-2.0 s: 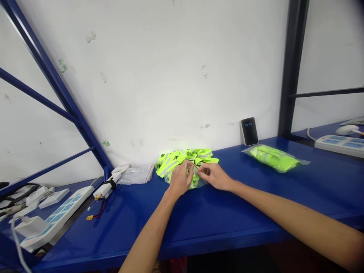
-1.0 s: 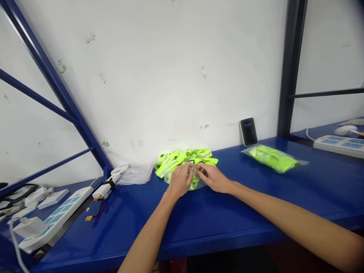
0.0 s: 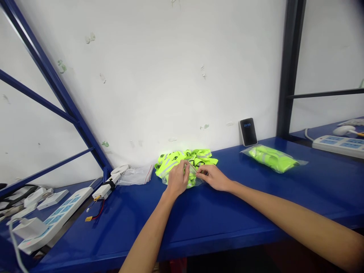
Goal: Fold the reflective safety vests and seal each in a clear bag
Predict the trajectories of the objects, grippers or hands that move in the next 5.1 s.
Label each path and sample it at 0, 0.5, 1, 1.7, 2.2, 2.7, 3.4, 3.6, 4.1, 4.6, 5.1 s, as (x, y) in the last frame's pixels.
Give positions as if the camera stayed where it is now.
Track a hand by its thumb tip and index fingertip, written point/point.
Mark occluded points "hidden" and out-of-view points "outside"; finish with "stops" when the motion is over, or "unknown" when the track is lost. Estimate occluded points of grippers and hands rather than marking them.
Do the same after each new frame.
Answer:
clear bag with folded neon vest: (186, 177) (186, 178) (185, 178) (185, 178) (185, 177) (185, 178) (185, 178) (186, 179) (187, 180) (222, 146) (226, 147)
left hand: (188, 166)/(189, 165) (190, 168)/(191, 167) (189, 168)/(190, 166) (189, 168)/(190, 167) (189, 168)/(190, 167) (189, 169)/(190, 167) (190, 169)/(191, 167) (191, 170)/(192, 170) (194, 176)/(195, 167) (176, 169)/(178, 166) (185, 175)/(188, 174)
right hand: (196, 174)/(199, 179) (197, 175)/(199, 178) (199, 180)/(202, 182) (203, 182)/(204, 184) (203, 183)/(205, 184) (199, 180)/(202, 181) (195, 176)/(198, 178) (195, 173)/(196, 175) (199, 178)/(203, 178) (228, 149)/(224, 149) (222, 149)/(223, 146)

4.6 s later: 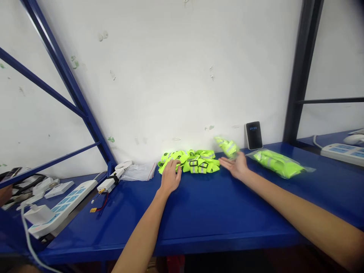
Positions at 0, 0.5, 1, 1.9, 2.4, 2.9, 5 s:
clear bag with folded neon vest: (227, 147) (233, 147) (236, 151) stops
neon reflective strap vest: (201, 164) (201, 164) (201, 164) (206, 162) (206, 168) (207, 170) (215, 162)
left hand: (179, 167)/(182, 165) (188, 174)/(191, 173) (187, 175)/(190, 174) (188, 174)/(191, 172) (192, 174)/(192, 163) (188, 171)/(190, 166) (184, 166)/(186, 163)
right hand: (233, 150)/(228, 150) (226, 150)/(228, 147) (213, 161)/(212, 157) (211, 161)/(211, 154) (207, 180)/(198, 168) (210, 167)/(204, 160) (212, 160)/(213, 160)

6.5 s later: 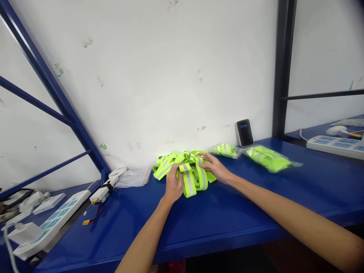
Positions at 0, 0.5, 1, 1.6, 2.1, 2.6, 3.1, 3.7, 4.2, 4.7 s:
neon reflective strap vest: (195, 175) (193, 176) (194, 175) (184, 154) (185, 152) (183, 143) (176, 160) (187, 163) (201, 170) (202, 167)
left hand: (182, 170)/(184, 166) (192, 177)/(184, 161) (195, 171)/(193, 163) (180, 133)/(165, 111) (179, 133)/(179, 128) (196, 164)/(192, 159) (162, 148)/(167, 146) (180, 161)/(189, 152) (196, 154)/(188, 153) (209, 172)/(207, 165)
right hand: (199, 164)/(197, 155) (197, 167)/(192, 165) (192, 160)/(190, 155) (182, 133)/(174, 128) (174, 109)/(174, 108) (183, 102)/(183, 113) (181, 149)/(179, 152) (192, 158)/(193, 159) (202, 145)/(194, 138) (201, 150)/(197, 142)

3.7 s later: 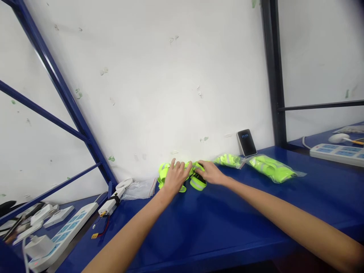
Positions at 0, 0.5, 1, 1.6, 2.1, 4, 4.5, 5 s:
neon reflective strap vest: (191, 174) (204, 181) (205, 179) (200, 174) (200, 179) (202, 179) (188, 175) (190, 173)
left hand: (184, 173)/(193, 164) (200, 166)/(192, 165) (212, 184)/(210, 176) (197, 182)/(189, 164) (196, 182)/(191, 175) (208, 186)/(195, 165) (184, 171)/(176, 170) (179, 168)/(181, 167)
right hand: (196, 170)/(197, 170) (204, 157)/(197, 150) (204, 161)/(200, 154) (202, 165)/(199, 163) unknown

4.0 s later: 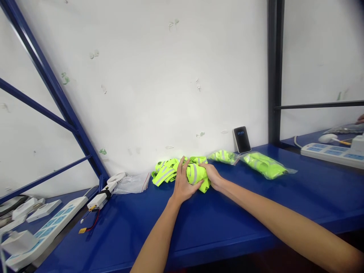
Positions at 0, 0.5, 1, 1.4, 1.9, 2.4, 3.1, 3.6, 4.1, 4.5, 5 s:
neon reflective strap vest: (197, 174) (182, 170) (184, 168) (187, 172) (189, 178) (196, 175) (195, 167) (197, 165) (192, 168) (192, 167) (193, 172)
clear plastic zip bag: hidden hidden hidden hidden (136, 182) (133, 185) (175, 183) (174, 182) (170, 186) (174, 182) (171, 189)
left hand: (202, 181)/(190, 160) (179, 166)/(170, 165) (173, 163)/(176, 161) (174, 162)/(183, 161) (187, 168)/(190, 177) (145, 181)/(143, 179) (189, 178)/(188, 175) (187, 171)/(185, 170) (180, 171)/(179, 170) (181, 175)/(180, 171) (182, 177)/(186, 174)
right hand: (198, 163)/(193, 164) (187, 184)/(189, 158) (193, 168)/(192, 162) (194, 182)/(189, 158) (190, 187)/(187, 168) (193, 178)/(194, 162) (198, 160)/(198, 159) (199, 159)/(203, 159) (193, 168)/(197, 163) (192, 170)/(199, 164) (193, 172)/(196, 165)

